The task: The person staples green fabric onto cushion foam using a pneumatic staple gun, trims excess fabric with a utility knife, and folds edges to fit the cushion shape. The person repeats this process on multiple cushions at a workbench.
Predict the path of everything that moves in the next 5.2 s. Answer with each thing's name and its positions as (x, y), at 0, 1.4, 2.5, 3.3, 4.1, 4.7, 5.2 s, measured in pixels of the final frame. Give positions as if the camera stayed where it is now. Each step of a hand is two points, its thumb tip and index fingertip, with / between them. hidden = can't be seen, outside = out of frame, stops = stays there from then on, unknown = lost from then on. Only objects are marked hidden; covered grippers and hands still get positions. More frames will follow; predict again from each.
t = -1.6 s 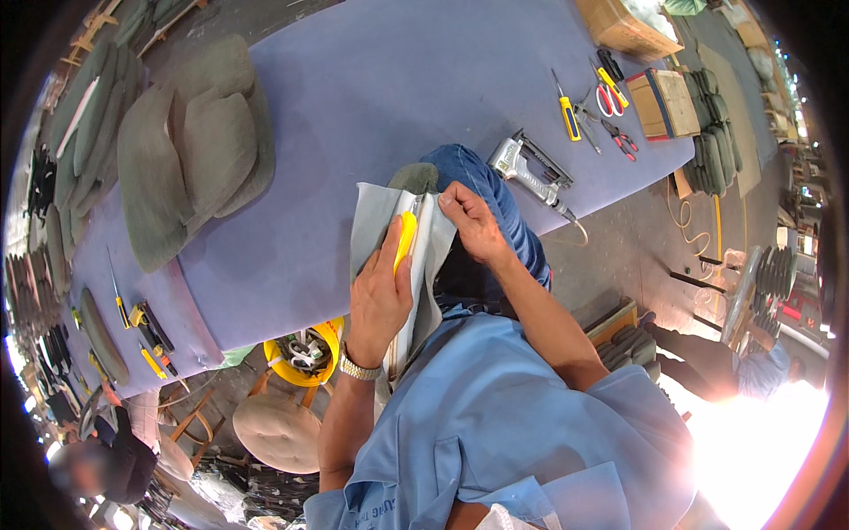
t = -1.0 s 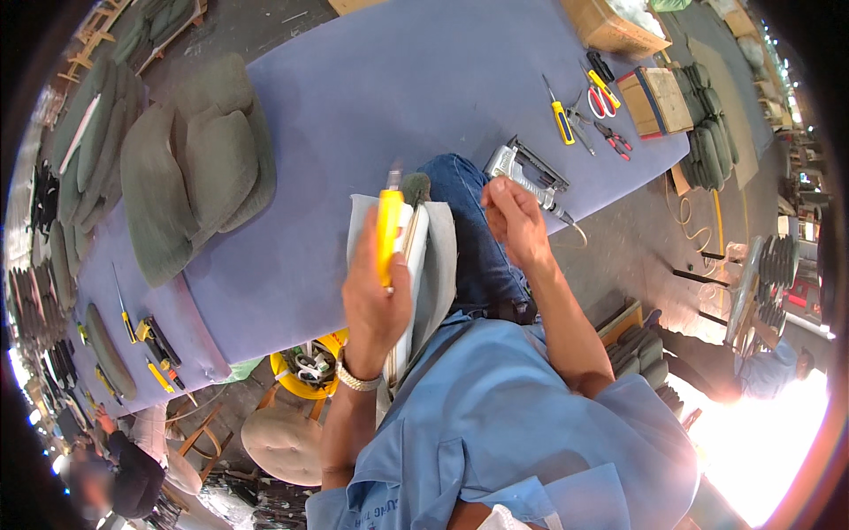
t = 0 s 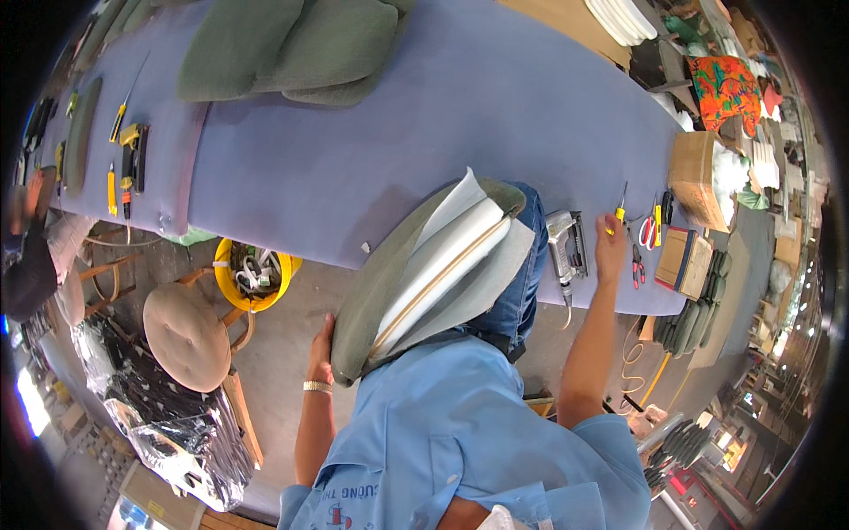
green fabric-covered foam cushion: (424, 276) (428, 261) (457, 246) (458, 238) (453, 239) (443, 241) (447, 244)
left hand: (330, 315)/(344, 319) (430, 300)/(456, 246) (441, 266)/(476, 208) (444, 265)/(480, 226) (445, 249)/(488, 222) (476, 228)/(486, 182) (481, 234)/(485, 184)
right hand: (598, 218)/(608, 215) (496, 253)/(506, 262) (472, 245)/(483, 253) (476, 249)/(479, 260) (489, 236)/(488, 247) (486, 224)/(479, 230) (491, 232)/(479, 237)

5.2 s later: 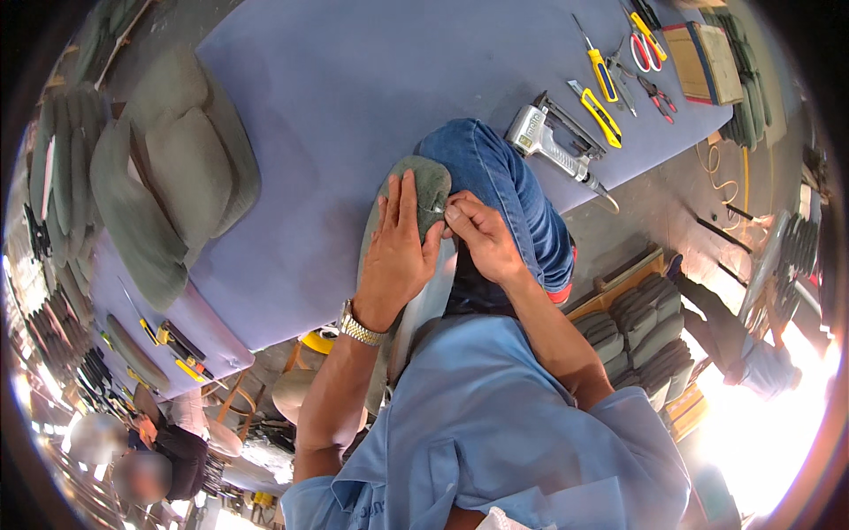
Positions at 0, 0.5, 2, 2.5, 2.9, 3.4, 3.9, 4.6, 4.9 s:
green fabric-covered foam cushion: (411, 262) (378, 270) (405, 271) (407, 272) (419, 268) (434, 266) (415, 260) (336, 323) (327, 362)
silver pneumatic staple gun: (552, 139) (548, 127) (473, 201) (465, 195) (541, 138) stops
left hand: (438, 226)/(404, 173) (388, 201)/(360, 154) (414, 219)/(386, 159) (412, 214)/(372, 155) (437, 211)/(384, 174) (402, 263)/(378, 233) (372, 351)/(369, 323) (208, 404)/(231, 362) (184, 372)/(212, 325)
right hand: (449, 213)/(443, 224) (544, 153)/(547, 104) (468, 236)/(439, 181) (454, 232)/(432, 176) (520, 161)/(526, 106) (442, 156)/(441, 138) (440, 61)/(447, 55) (476, 250)/(484, 245) (357, 423)/(335, 415)

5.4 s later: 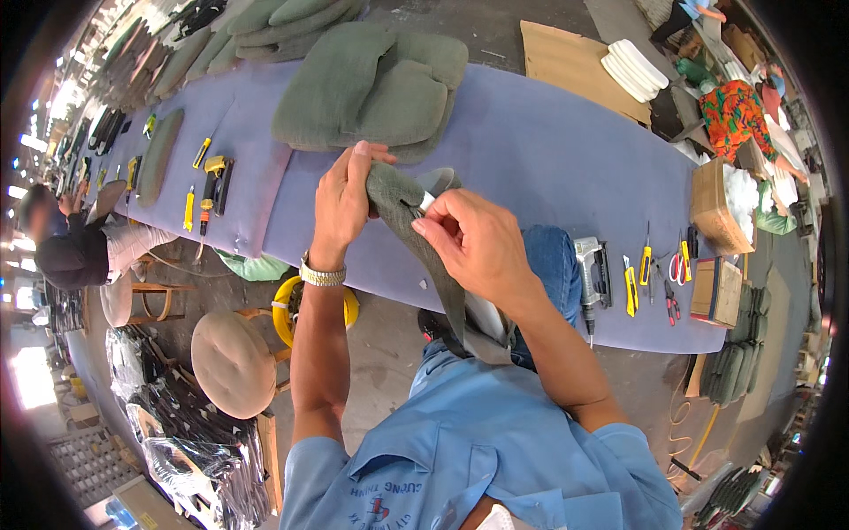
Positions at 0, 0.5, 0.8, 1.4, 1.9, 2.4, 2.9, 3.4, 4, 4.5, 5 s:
green fabric-covered foam cushion: (448, 258) (454, 257) (460, 257) (477, 225) (496, 241) (519, 246) (520, 243) (513, 248) (544, 236) stops
yellow utility knife: (630, 288) (630, 288) (630, 288) (630, 288) (630, 288) (630, 288) (630, 288) (630, 288) (617, 290) (643, 220) (588, 194)
left hand: (359, 141)/(386, 158) (364, 140)/(394, 159) (374, 137)/(399, 151) (487, 250)/(453, 210) (468, 223)/(460, 241) (514, 226)/(500, 231) (497, 242)/(489, 247) (500, 264)/(495, 259) (554, 194)/(557, 185) (558, 208)/(566, 198) (550, 208)/(556, 201)
right hand: (416, 226)/(437, 221) (428, 216)/(447, 225) (447, 211)/(463, 222) (465, 151)/(473, 171) (527, 170)/(527, 190) (565, 196)/(566, 176) (554, 163)/(555, 161) (615, 251)/(622, 244) (615, 282)/(622, 281) (635, 227)/(632, 202) (567, 199)/(574, 178)

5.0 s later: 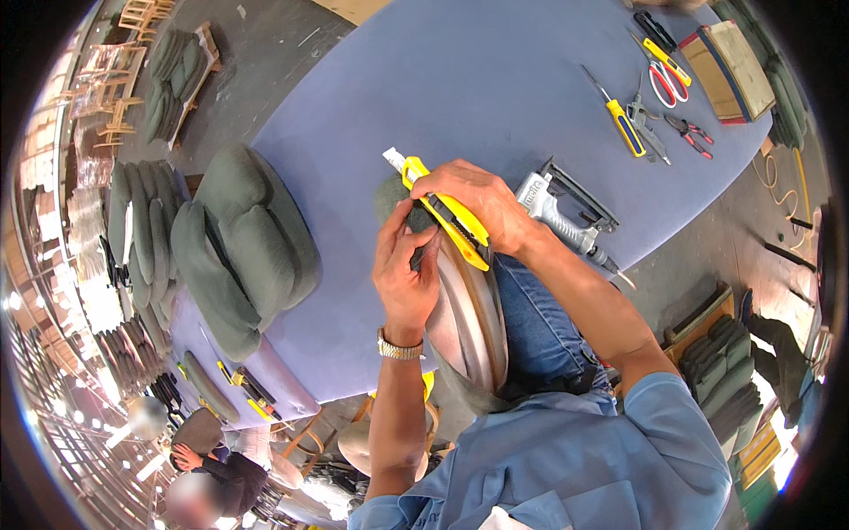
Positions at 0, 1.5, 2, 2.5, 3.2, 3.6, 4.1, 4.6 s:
green fabric-covered foam cushion: (454, 298) (417, 329) (406, 339) (397, 332) (400, 332) (399, 333) stops
yellow utility knife: (442, 212) (308, 293) (299, 303) (295, 298) (298, 359) (304, 347) stops
left hand: (435, 236)/(430, 228) (382, 325)/(370, 315) (340, 300)/(313, 289) (334, 304)/(321, 296) (340, 298)/(330, 297) (339, 303)/(331, 301) stops
right hand: (436, 219)/(416, 192) (329, 260)/(311, 248) (312, 275)/(306, 263) (314, 273)/(305, 262) (334, 311)/(307, 302) (338, 305)/(312, 294) (334, 309)/(307, 300) (334, 311)/(308, 302)

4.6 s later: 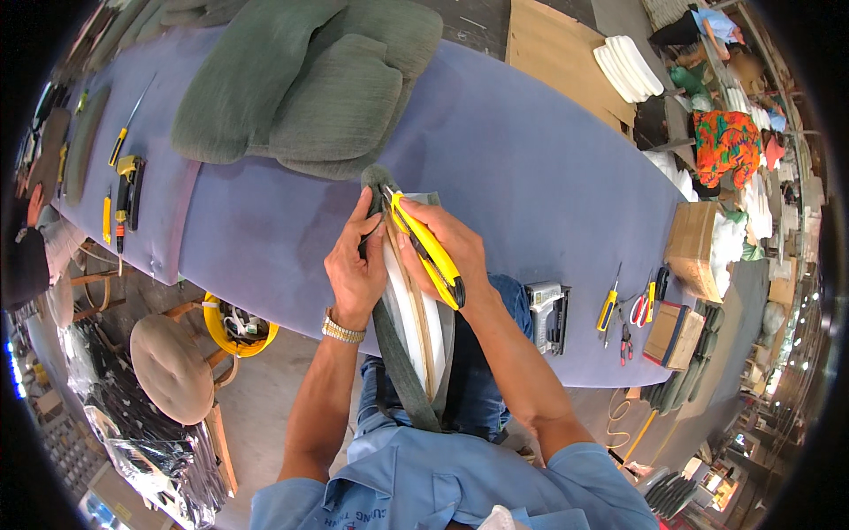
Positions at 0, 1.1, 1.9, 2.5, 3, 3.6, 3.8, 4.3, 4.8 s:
green fabric-covered foam cushion: (413, 302) (396, 300) (395, 303) (398, 304) (404, 306) (403, 304) (399, 304) stops
yellow utility knife: (426, 249) (422, 247) (420, 251) (418, 252) (423, 253) (416, 251) (418, 248) (414, 248) (408, 255)
left hand: (378, 225)/(375, 220) (353, 220)/(351, 226) (348, 215)/(349, 224) (362, 213)/(361, 196) (365, 230)/(375, 206) (361, 227)/(366, 208) (357, 224)/(361, 210) (350, 214)/(351, 207) (341, 204)/(341, 204)
right hand: (405, 233)/(407, 202) (396, 237)/(396, 205) (399, 243)/(396, 215) (398, 243)/(397, 215) (400, 238)/(397, 208) (398, 233)/(396, 205) (392, 235)/(397, 204) (392, 237)/(392, 209) (389, 241)/(392, 213)

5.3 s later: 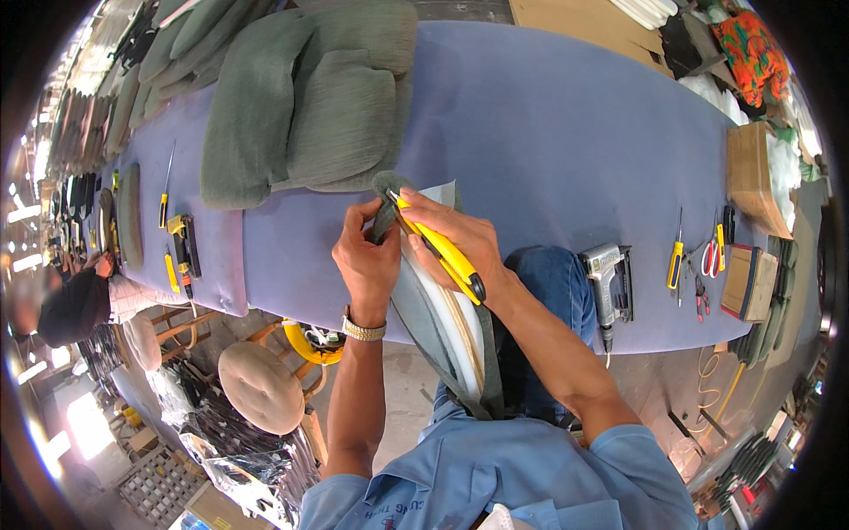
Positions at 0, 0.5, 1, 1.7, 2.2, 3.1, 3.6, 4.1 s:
yellow utility knife: (439, 248) (437, 249) (438, 243) (442, 244) (442, 245) (469, 195) (422, 125) (430, 130)
left hand: (391, 218)/(377, 202) (385, 225)/(377, 206) (386, 226)/(376, 205) (379, 211)/(375, 210) (384, 209)/(374, 200) (385, 205)/(373, 190) stops
right hand: (416, 236)/(409, 210) (413, 240)/(410, 210) (412, 234)/(409, 203) (418, 238)/(412, 209) (419, 235)/(411, 206) (425, 198)/(423, 166) (386, 154)/(404, 149) (390, 155)/(413, 162)

